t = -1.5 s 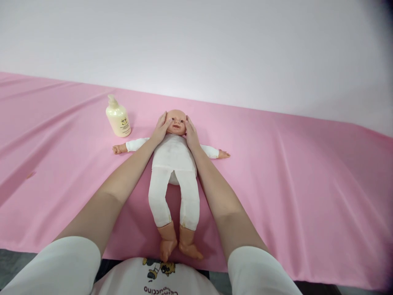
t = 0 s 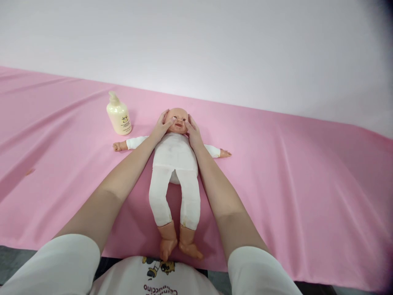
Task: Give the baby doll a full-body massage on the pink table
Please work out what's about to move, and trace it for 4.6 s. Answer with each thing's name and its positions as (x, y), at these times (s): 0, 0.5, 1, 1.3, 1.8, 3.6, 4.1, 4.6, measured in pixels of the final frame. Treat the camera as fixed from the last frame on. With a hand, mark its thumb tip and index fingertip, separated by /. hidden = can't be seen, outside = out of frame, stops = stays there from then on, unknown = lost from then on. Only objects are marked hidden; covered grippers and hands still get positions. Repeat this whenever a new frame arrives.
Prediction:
left hand: (175, 118)/(170, 109) (170, 115)/(170, 109) (179, 122)/(170, 110) (176, 121)/(170, 109) (179, 118)/(170, 109) (167, 113)/(170, 108) (173, 120)/(167, 109) (177, 123)/(169, 110)

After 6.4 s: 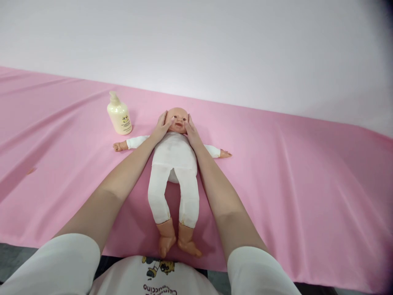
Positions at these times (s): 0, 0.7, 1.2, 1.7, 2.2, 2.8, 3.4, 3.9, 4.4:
left hand: (173, 118)/(168, 110) (165, 115)/(167, 110) (176, 122)/(167, 110) (169, 114)/(169, 109) (179, 127)/(169, 109) (173, 120)/(168, 110) (167, 115)/(168, 109) (166, 115)/(169, 111) (176, 127)/(170, 110)
right hand: (185, 120)/(189, 112) (190, 118)/(189, 113) (182, 122)/(189, 112) (187, 124)/(189, 114) (180, 128)/(189, 113) (187, 127)/(189, 115) (186, 122)/(188, 114) (187, 120)/(188, 113) (182, 130)/(188, 114)

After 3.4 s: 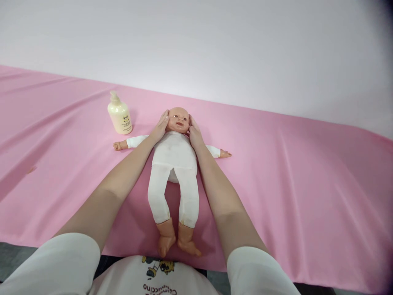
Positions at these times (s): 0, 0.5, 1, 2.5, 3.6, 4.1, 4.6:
left hand: (167, 115)/(168, 109) (167, 115)/(170, 111) (176, 127)/(170, 110) (178, 126)/(172, 109) (171, 128)/(172, 108) (168, 112)/(174, 109) (174, 126)/(169, 108)
right hand: (186, 122)/(188, 114) (188, 120)/(188, 113) (182, 130)/(189, 114) (179, 126)/(190, 113) (180, 133)/(191, 114) (186, 124)/(189, 114) (182, 130)/(190, 114)

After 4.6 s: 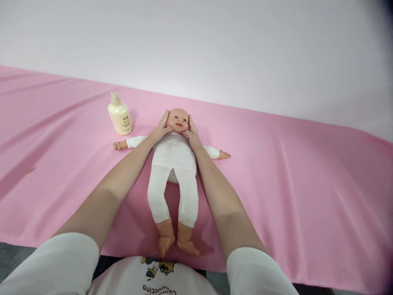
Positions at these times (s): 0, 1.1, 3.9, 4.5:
right hand: (181, 131)/(189, 115) (188, 122)/(184, 119) (159, 154)/(153, 147) (165, 164)/(157, 156)

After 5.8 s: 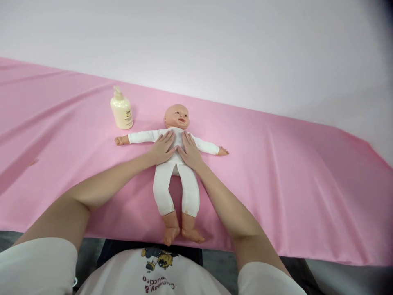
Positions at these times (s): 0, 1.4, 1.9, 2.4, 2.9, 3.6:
left hand: (175, 148)/(176, 134) (173, 144)/(179, 136) (179, 164)/(186, 168) (176, 154)/(180, 158) (175, 147)/(186, 141) (168, 138)/(167, 128)
right hand: (176, 146)/(181, 133) (182, 152)/(184, 164) (178, 150)/(171, 143) (178, 148)/(187, 139) (167, 167)/(158, 158) (183, 146)/(180, 135)

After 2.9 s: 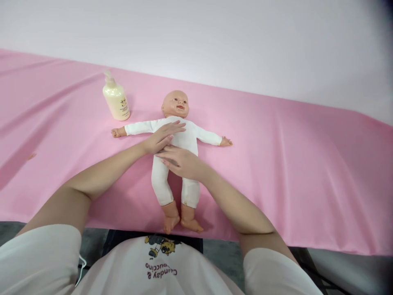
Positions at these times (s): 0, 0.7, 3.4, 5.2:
left hand: (173, 137)/(184, 131) (166, 128)/(166, 117) (147, 114)/(145, 114) (156, 121)/(141, 102)
right hand: (165, 159)/(155, 150) (182, 137)/(180, 125) (208, 126)/(228, 118) (207, 126)/(235, 113)

